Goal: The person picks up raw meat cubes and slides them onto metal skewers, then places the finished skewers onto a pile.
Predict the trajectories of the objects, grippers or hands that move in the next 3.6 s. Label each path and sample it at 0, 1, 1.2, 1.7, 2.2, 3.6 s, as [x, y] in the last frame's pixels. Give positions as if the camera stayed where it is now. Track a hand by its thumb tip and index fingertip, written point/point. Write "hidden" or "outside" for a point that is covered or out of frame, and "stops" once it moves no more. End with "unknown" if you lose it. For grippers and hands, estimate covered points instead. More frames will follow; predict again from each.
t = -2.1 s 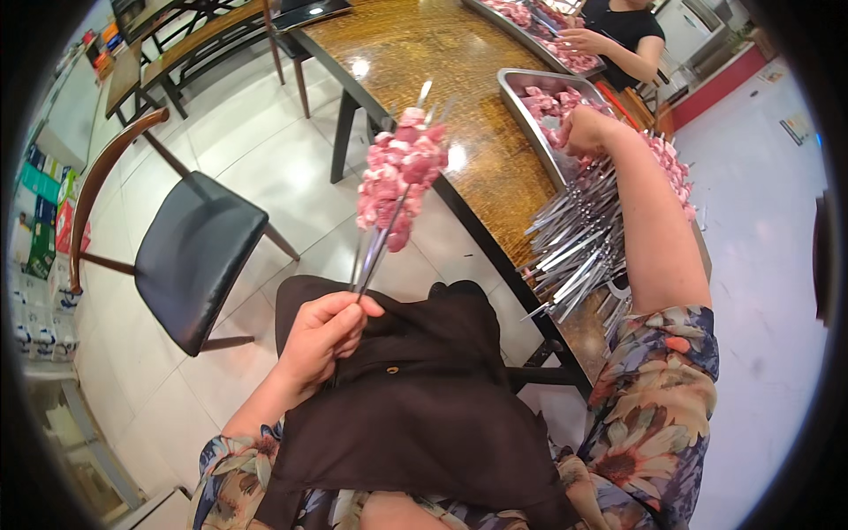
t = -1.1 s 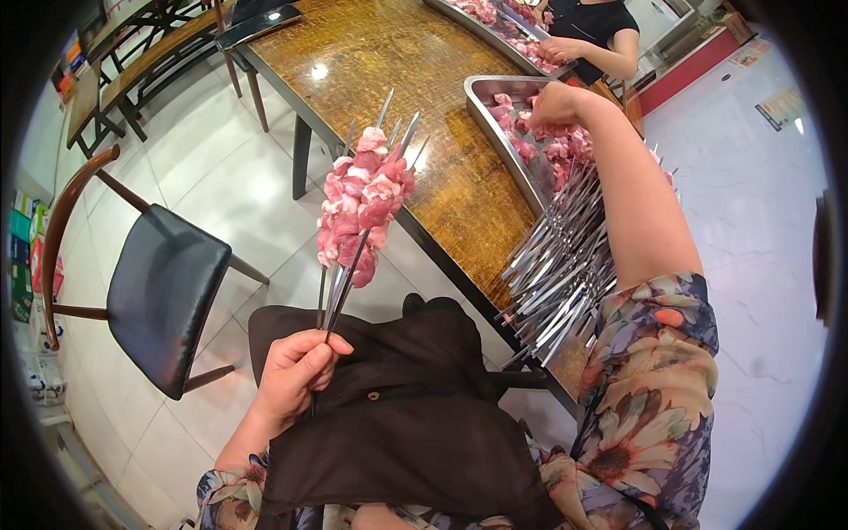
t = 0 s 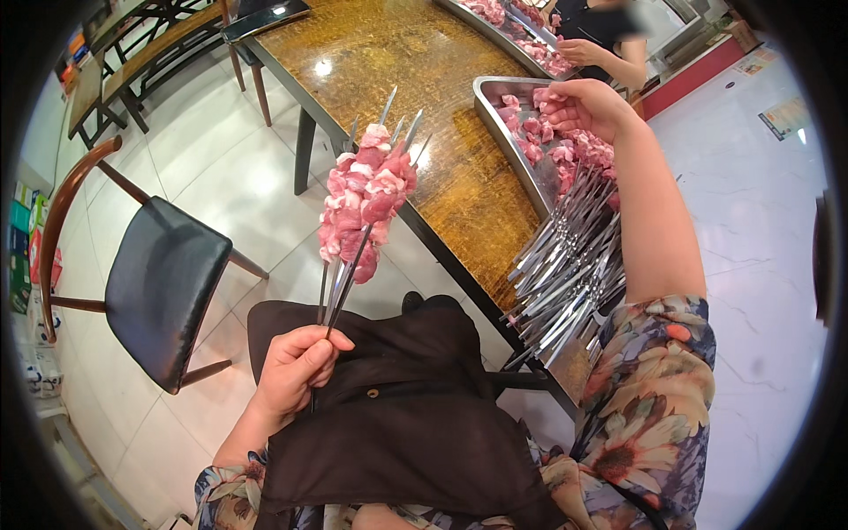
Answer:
bunch of metal skewers with meat: [358, 220] [423, 289] [421, 285] [424, 277] [422, 283] hidden
raw meat cube with white fat: [543, 98] [584, 193] [591, 193] [581, 185] [540, 210] [582, 173]
left hand: [326, 343]/[346, 346] [382, 406]/[399, 399] [380, 404]/[395, 395] [382, 401]/[398, 392] [386, 400]/[401, 393] unknown
right hand: [552, 85]/[544, 99] [614, 177]/[583, 178] [622, 178]/[589, 176] [610, 173]/[580, 176] [568, 187]/[531, 197] [605, 162]/[567, 164]

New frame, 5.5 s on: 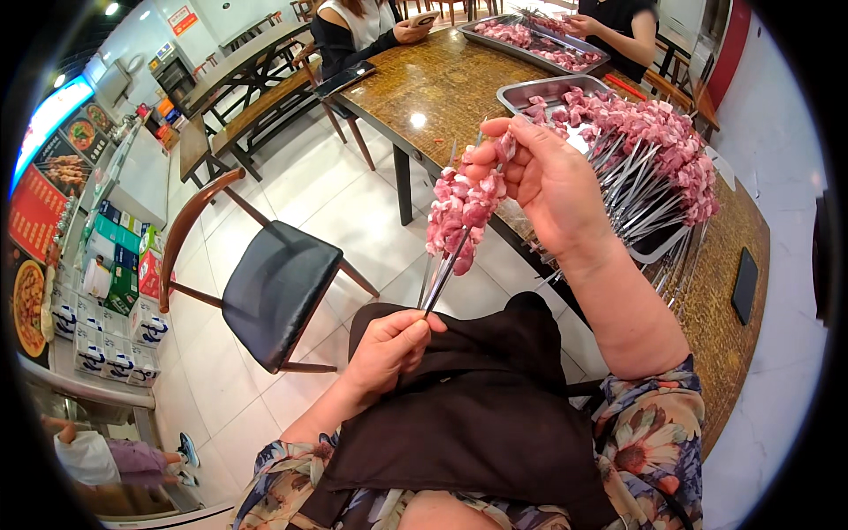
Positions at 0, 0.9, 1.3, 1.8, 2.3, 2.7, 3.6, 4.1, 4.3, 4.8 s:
bunch of metal skewers with meat: [456, 228] [422, 210] [418, 209] [426, 208] [427, 209] [431, 211] [435, 217] [461, 216] stops
dark pink raw meat cube: hidden hidden hidden hidden hidden [571, 100] [558, 88] [540, 99] [542, 107] [559, 97]
left hand: [424, 324]/[439, 329] [395, 310]/[414, 311] [391, 298]/[406, 307] [399, 298]/[415, 304] [402, 298]/[416, 306] [402, 300]/[418, 306] [411, 307]/[428, 314] [425, 317]/[442, 322] stops
right hand: [525, 121]/[492, 132] [553, 90]/[550, 89] [564, 123]/[554, 123] [561, 86]/[569, 94] [559, 98]/[552, 90] [572, 110]/[577, 112] [569, 68]/[558, 83] [562, 110]/[539, 84] [562, 112]/[529, 91] [568, 88]/[544, 100]

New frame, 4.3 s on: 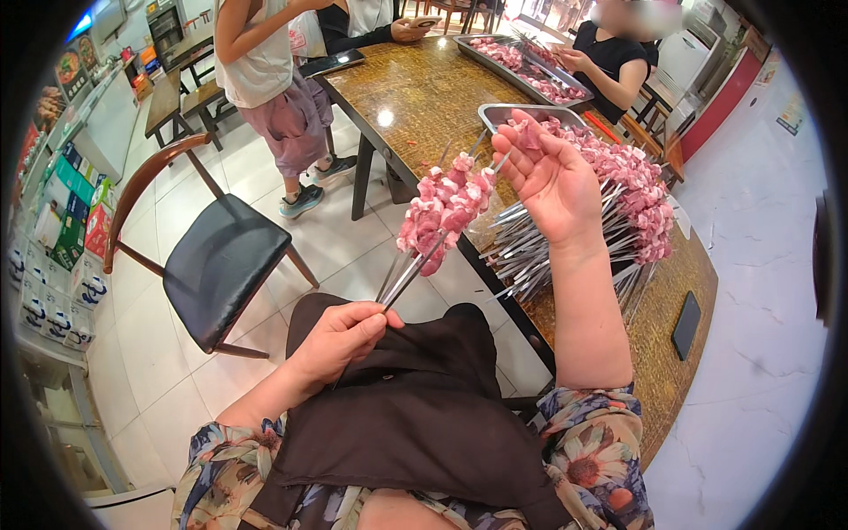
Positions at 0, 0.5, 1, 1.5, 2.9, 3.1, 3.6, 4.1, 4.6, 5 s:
dark pink raw meat cube: [529, 134] [547, 128] [538, 130] [526, 132] [491, 143] [486, 140] [496, 142] [498, 142] [498, 146] [472, 167]
right hand: [547, 143]/[520, 117] [558, 123]/[531, 128] [539, 131]/[517, 134] [525, 132]/[501, 134] [489, 148]/[464, 156] [499, 138]/[466, 147] [509, 141]/[478, 141] [504, 144]/[477, 143] [508, 137]/[480, 150] [494, 145]/[465, 160]

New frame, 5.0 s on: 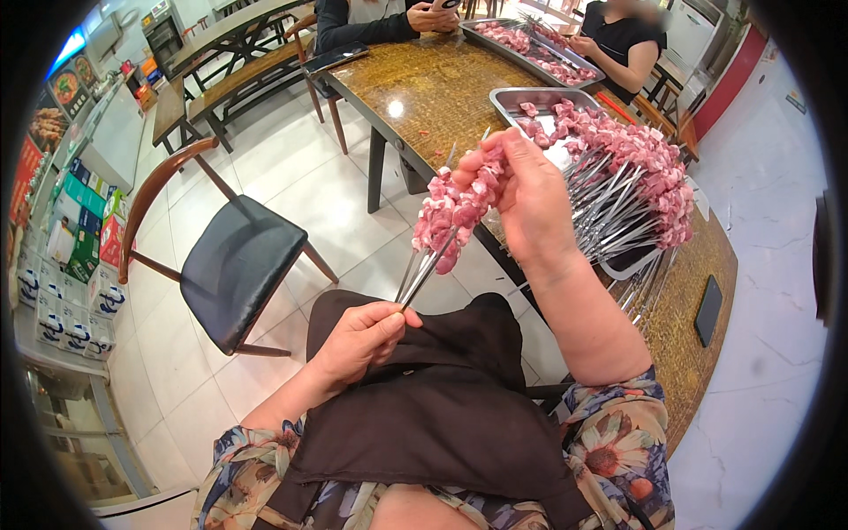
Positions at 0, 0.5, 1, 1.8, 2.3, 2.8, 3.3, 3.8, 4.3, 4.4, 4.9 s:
bunch of metal skewers with meat: [447, 225] [445, 227] [410, 237] [371, 220] [383, 223] [385, 227] [380, 222] [357, 208] [432, 190] [512, 208] [716, 277]
dark pink raw meat cube: [494, 156] [479, 172] [433, 167] [421, 172] [425, 164] [419, 167] [415, 160] hidden hidden hidden hidden
left hand: [400, 317]/[416, 325] [403, 316]/[418, 327] [381, 321]/[397, 333] [367, 324]/[381, 313] [363, 317]/[384, 322] [365, 313]/[385, 320] [363, 313]/[386, 314] [347, 297]/[356, 264] [344, 309]/[360, 324] [367, 306]/[379, 335] [491, 224]/[527, 232]
right hand: [517, 132]/[487, 149] [501, 143]/[471, 154] [436, 169]/[412, 164] [421, 183]/[410, 154] [394, 199]/[378, 193] [375, 228]/[374, 200] [378, 224]/[385, 184] [422, 232]/[427, 185] [393, 277]/[394, 260] [435, 269]/[447, 256] [747, 240]/[743, 251]

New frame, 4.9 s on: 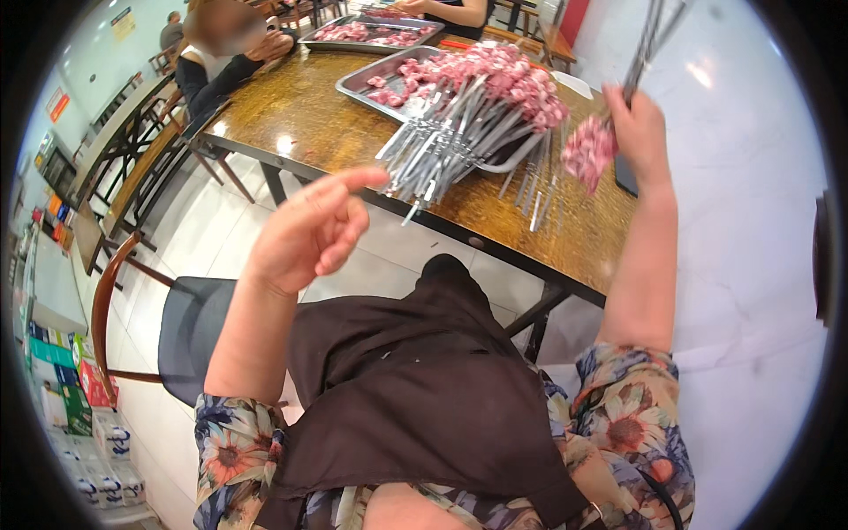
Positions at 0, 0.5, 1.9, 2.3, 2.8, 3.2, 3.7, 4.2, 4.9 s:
bunch of metal skewers with meat: [603, 132] [604, 121] [394, 63] [418, 83] [433, 96] [415, 96] [420, 113] hidden hidden
steel meat tray: [448, 103] [448, 103] [448, 103] [448, 103] [448, 103] [448, 103] [448, 103] [425, 127] [403, 107]
pile of finished meat skewers: [477, 109] [477, 109] [477, 109] [477, 109] [477, 109] [477, 109] [477, 109] [462, 130] [454, 96]
heap of loose raw meat cubes: [417, 77] [417, 77] [417, 77] [417, 77] [417, 77] [417, 77] [417, 77] [398, 91] [369, 91]
left hand: [334, 178]/[377, 174] [331, 187]/[338, 185] [263, 135]/[307, 132] [299, 150]/[304, 143] [379, 167]/[364, 133] [385, 163]/[399, 138] [381, 151]/[393, 133] [386, 153]/[373, 141] [391, 153]/[376, 150]
right hand: [612, 83]/[618, 98] [611, 80]/[613, 93] [389, 78]/[382, 76] [395, 103]/[398, 102] [420, 121]/[418, 104] [403, 84]/[410, 78] [430, 98]/[444, 96] [432, 103]/[440, 103] [429, 108]/[423, 108]

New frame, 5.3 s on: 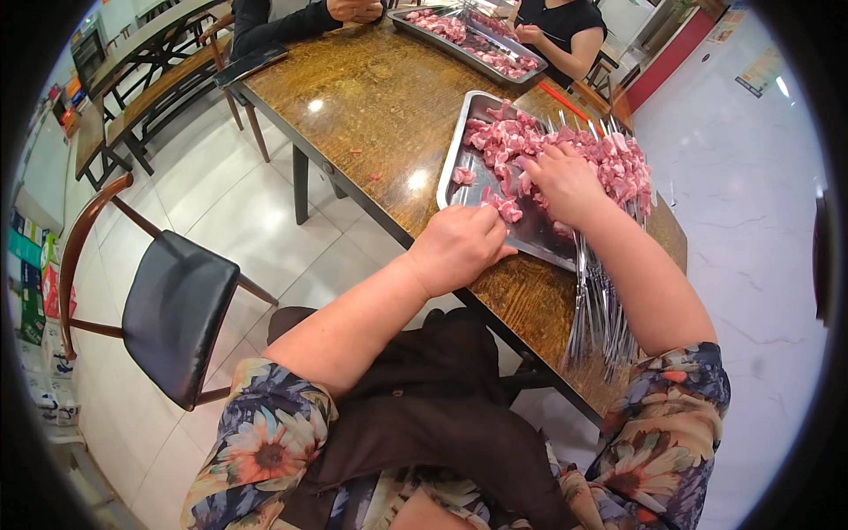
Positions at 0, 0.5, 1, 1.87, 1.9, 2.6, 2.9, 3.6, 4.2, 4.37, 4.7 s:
pile of finished meat skewers: [607, 216] [611, 217] [608, 219] [603, 202] [604, 203] [615, 192] [616, 193] [616, 196] [625, 201] [626, 195] [619, 194]
heap of loose raw meat cubes: [509, 146] [514, 147] [513, 148] [515, 155] [515, 155] [518, 149] [514, 148] [515, 152] [519, 178] [512, 175] [512, 175]
left hand: [510, 253]/[494, 240] [517, 258]/[501, 246] [520, 259]/[503, 244] [618, 306]/[612, 306] [615, 308]/[608, 307] [602, 304]/[599, 298] [606, 302]/[602, 294] [600, 290]/[606, 298] [596, 298]/[587, 299] [605, 305]/[595, 308] [604, 286]/[616, 287]
right hand: [550, 187]/[537, 167] [544, 182]/[532, 154] [545, 166]/[543, 146] [560, 154]/[559, 145] [563, 152]/[560, 143] [524, 178]/[543, 164] [508, 139]/[547, 130] [507, 126]/[535, 121] [511, 123]/[529, 129] [518, 103]/[536, 102] [512, 103]/[521, 102]

